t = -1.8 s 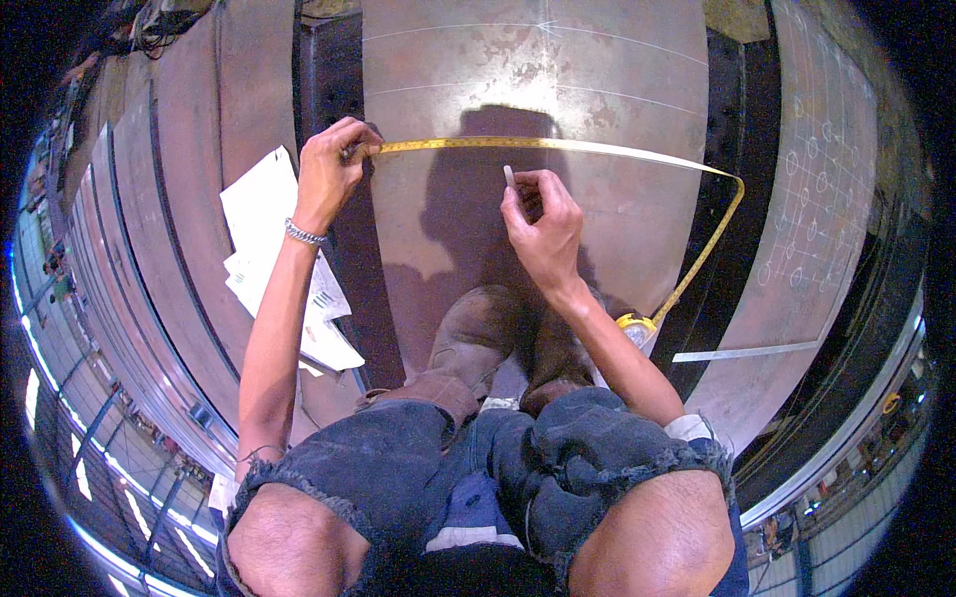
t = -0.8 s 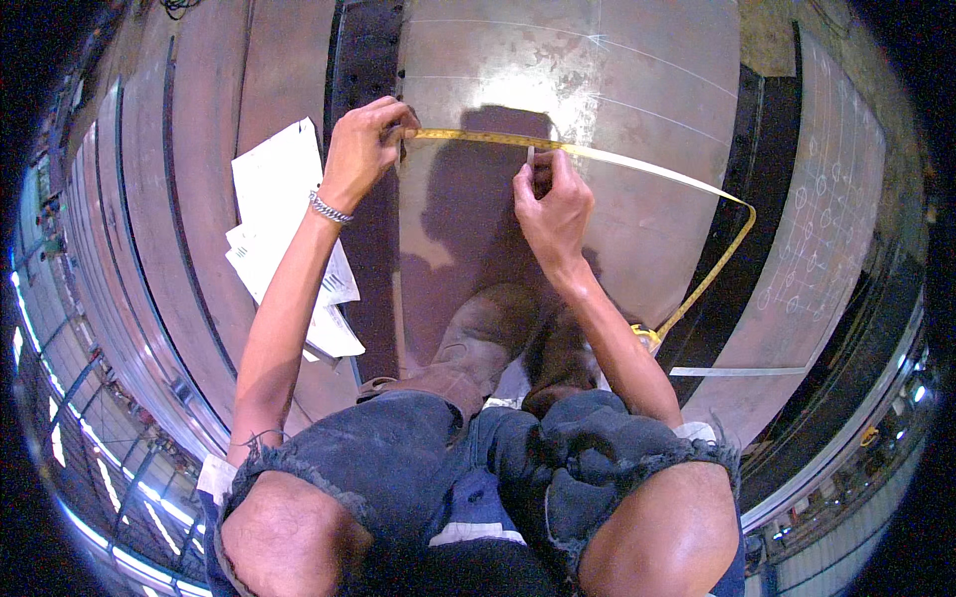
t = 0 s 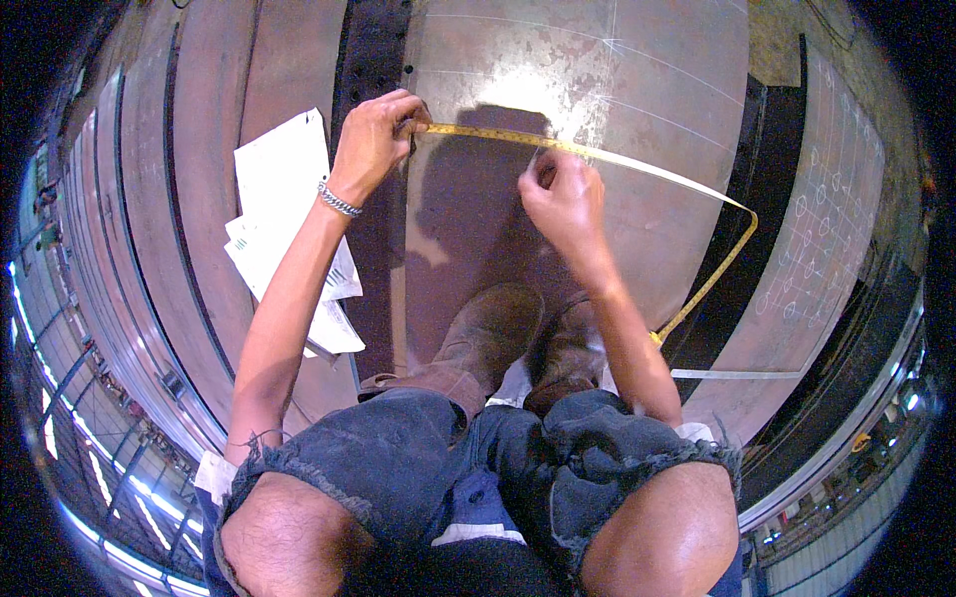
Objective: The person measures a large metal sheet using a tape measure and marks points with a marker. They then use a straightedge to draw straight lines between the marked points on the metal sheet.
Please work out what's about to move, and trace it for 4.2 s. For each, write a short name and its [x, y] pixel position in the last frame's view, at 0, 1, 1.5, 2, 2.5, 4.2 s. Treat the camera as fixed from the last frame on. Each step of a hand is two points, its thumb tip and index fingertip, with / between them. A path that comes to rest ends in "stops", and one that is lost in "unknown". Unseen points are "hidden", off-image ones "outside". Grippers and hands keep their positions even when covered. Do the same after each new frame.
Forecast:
white chalk marker: [538, 161] hidden hidden hidden [514, 205] [535, 172]
yellow tape measure: [600, 154] [598, 151] [626, 162] [614, 164] [610, 155] [618, 156]
right hand: [524, 177]/[534, 178] [527, 197]/[537, 154] [519, 205]/[531, 156] [515, 207]/[532, 153] [518, 204]/[535, 160] [534, 186]/[542, 178]

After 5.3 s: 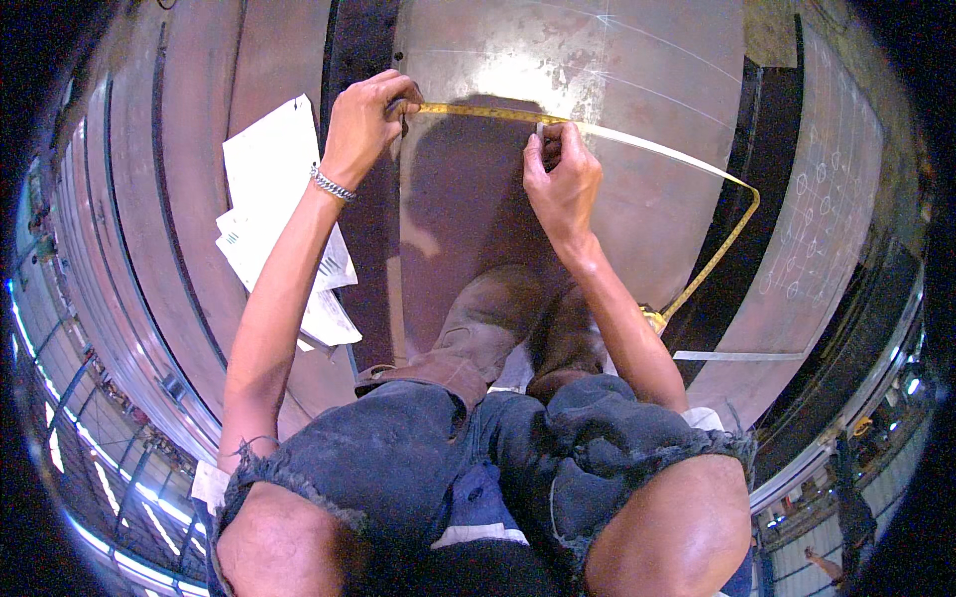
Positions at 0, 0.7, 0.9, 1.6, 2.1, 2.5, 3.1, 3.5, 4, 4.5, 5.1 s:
white chalk marker: [539, 133] [531, 128] [535, 127] [538, 131] [536, 129] [537, 128] [596, 183] [652, 168] [645, 165] [648, 155] [637, 153]
yellow tape measure: [603, 131] [599, 130] [609, 135] [605, 132] [603, 131] [603, 131] [604, 132] [621, 139] [615, 139] stops
left hand: [405, 105]/[411, 95] [395, 110]/[409, 95] [399, 110]/[414, 94] [398, 107]/[409, 95] [402, 106]/[409, 93] [400, 107]/[410, 93] [401, 105]/[409, 93] [392, 108]/[402, 96] [385, 111]/[398, 98] [382, 113]/[399, 99] [389, 109]/[394, 100]
right hand: [533, 139]/[548, 133] [533, 132]/[543, 131] [533, 128]/[546, 127] [535, 133]/[547, 132] [532, 132]/[542, 129] [531, 134]/[542, 130] [598, 191]/[606, 187] [651, 178]/[658, 177] [645, 174]/[651, 172] [646, 165]/[654, 166] [634, 162]/[641, 162]

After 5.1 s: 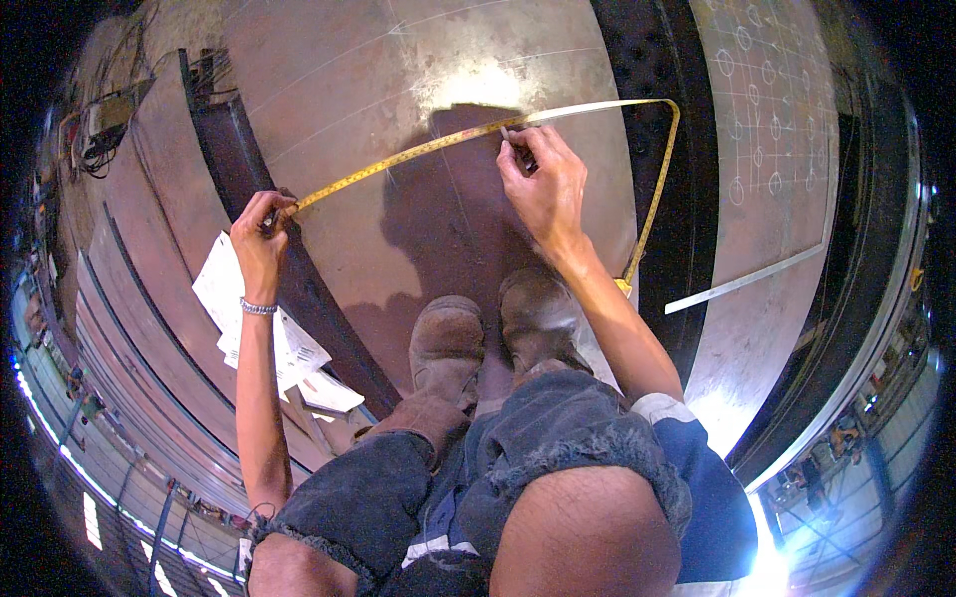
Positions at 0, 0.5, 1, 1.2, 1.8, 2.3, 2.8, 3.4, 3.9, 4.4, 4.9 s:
white chalk marker: [505, 136] [506, 135] [515, 132] [507, 133] [515, 141] [578, 142] [566, 141] [561, 136] [563, 135] [537, 132] [538, 133]
right hand: [506, 146]/[515, 142] [506, 144]/[514, 138] [521, 144]/[527, 135] [512, 144]/[518, 136] [518, 150]/[526, 140] [584, 149]/[596, 148] [570, 150]/[583, 146] [562, 145]/[575, 142] [565, 143]/[577, 142] [540, 141]/[552, 139] [540, 144]/[550, 141]

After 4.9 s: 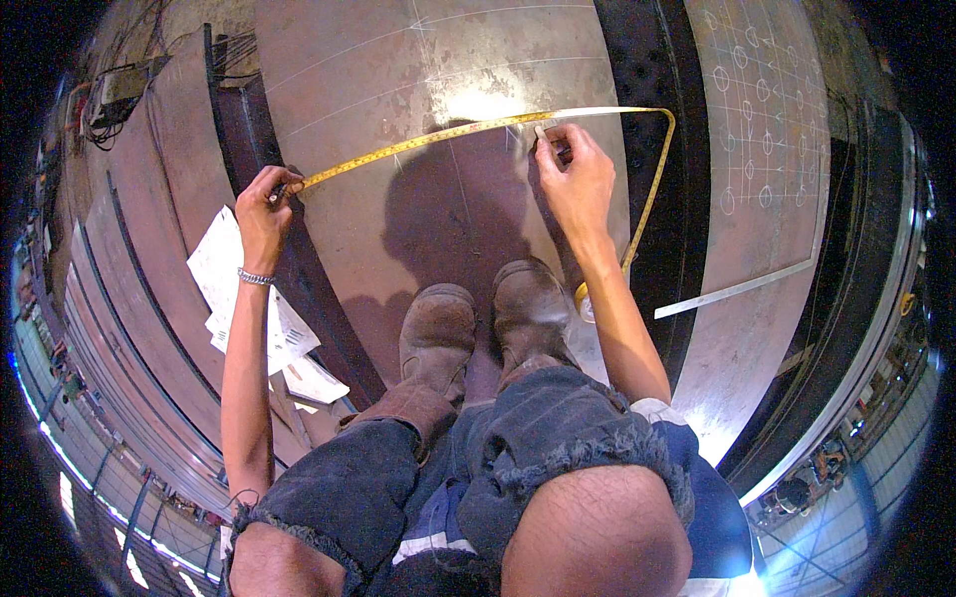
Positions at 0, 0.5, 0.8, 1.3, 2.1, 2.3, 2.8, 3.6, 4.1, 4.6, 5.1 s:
white chalk marker: [541, 133] [546, 130] [531, 132] [516, 132] [529, 130] [531, 130] [539, 129] [547, 127] [554, 127] [568, 122] [569, 123]
right hand: [542, 143]/[552, 141] [548, 139]/[559, 138] [533, 142]/[545, 139] [518, 140]/[529, 136] [531, 141]/[541, 141] [531, 140]/[543, 138] [541, 137]/[552, 136] [549, 137]/[559, 134] [556, 134]/[565, 135] [568, 127]/[578, 126] [571, 129]/[579, 123]

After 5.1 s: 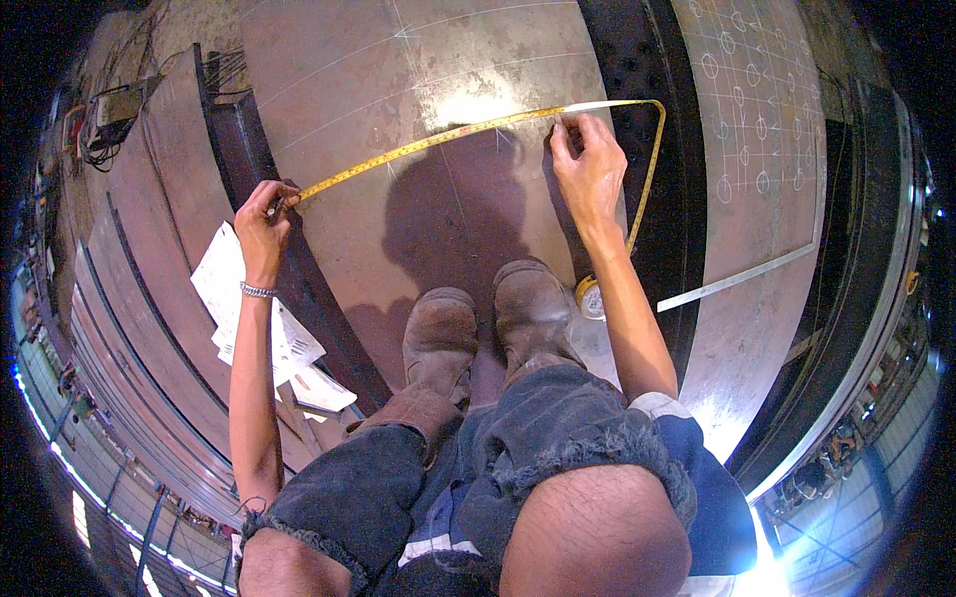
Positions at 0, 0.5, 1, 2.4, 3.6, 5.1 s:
white chalk marker: [559, 121] [556, 123] [562, 121] [613, 90] [572, 94] outside
yellow tape measure: [488, 124] [488, 125] [490, 123] [499, 122] [488, 125] [447, 132]
left hand: [279, 215]/[286, 194] [282, 209]/[287, 193] [283, 208]/[286, 192] [274, 224]/[284, 192] [274, 217]/[283, 196] [305, 189]/[302, 183]
right hand: [561, 126]/[569, 120] [558, 139]/[568, 133] [566, 130]/[574, 124] [609, 97]/[622, 81] [580, 107]/[579, 98] outside

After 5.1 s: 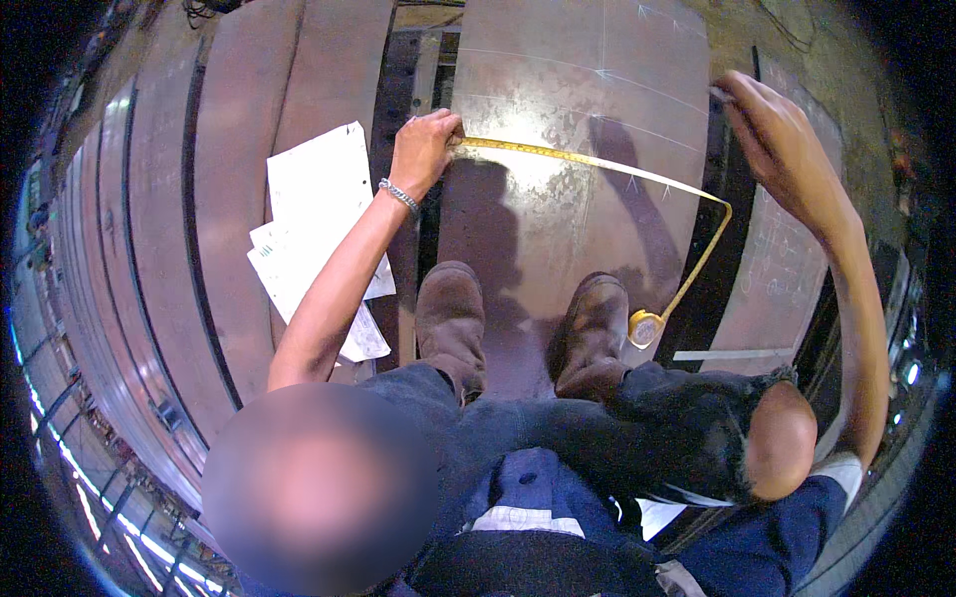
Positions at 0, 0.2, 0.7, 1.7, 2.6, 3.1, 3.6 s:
white chalk marker: [719, 93] [605, 69] [561, 165] [549, 165] [542, 164] [538, 163] [530, 161]
right hand: [734, 112]/[721, 72] [626, 85]/[616, 63] [565, 170]/[572, 168] [549, 175]/[557, 176] [543, 172]/[551, 174] [539, 171]/[546, 171] [531, 170]/[539, 170]

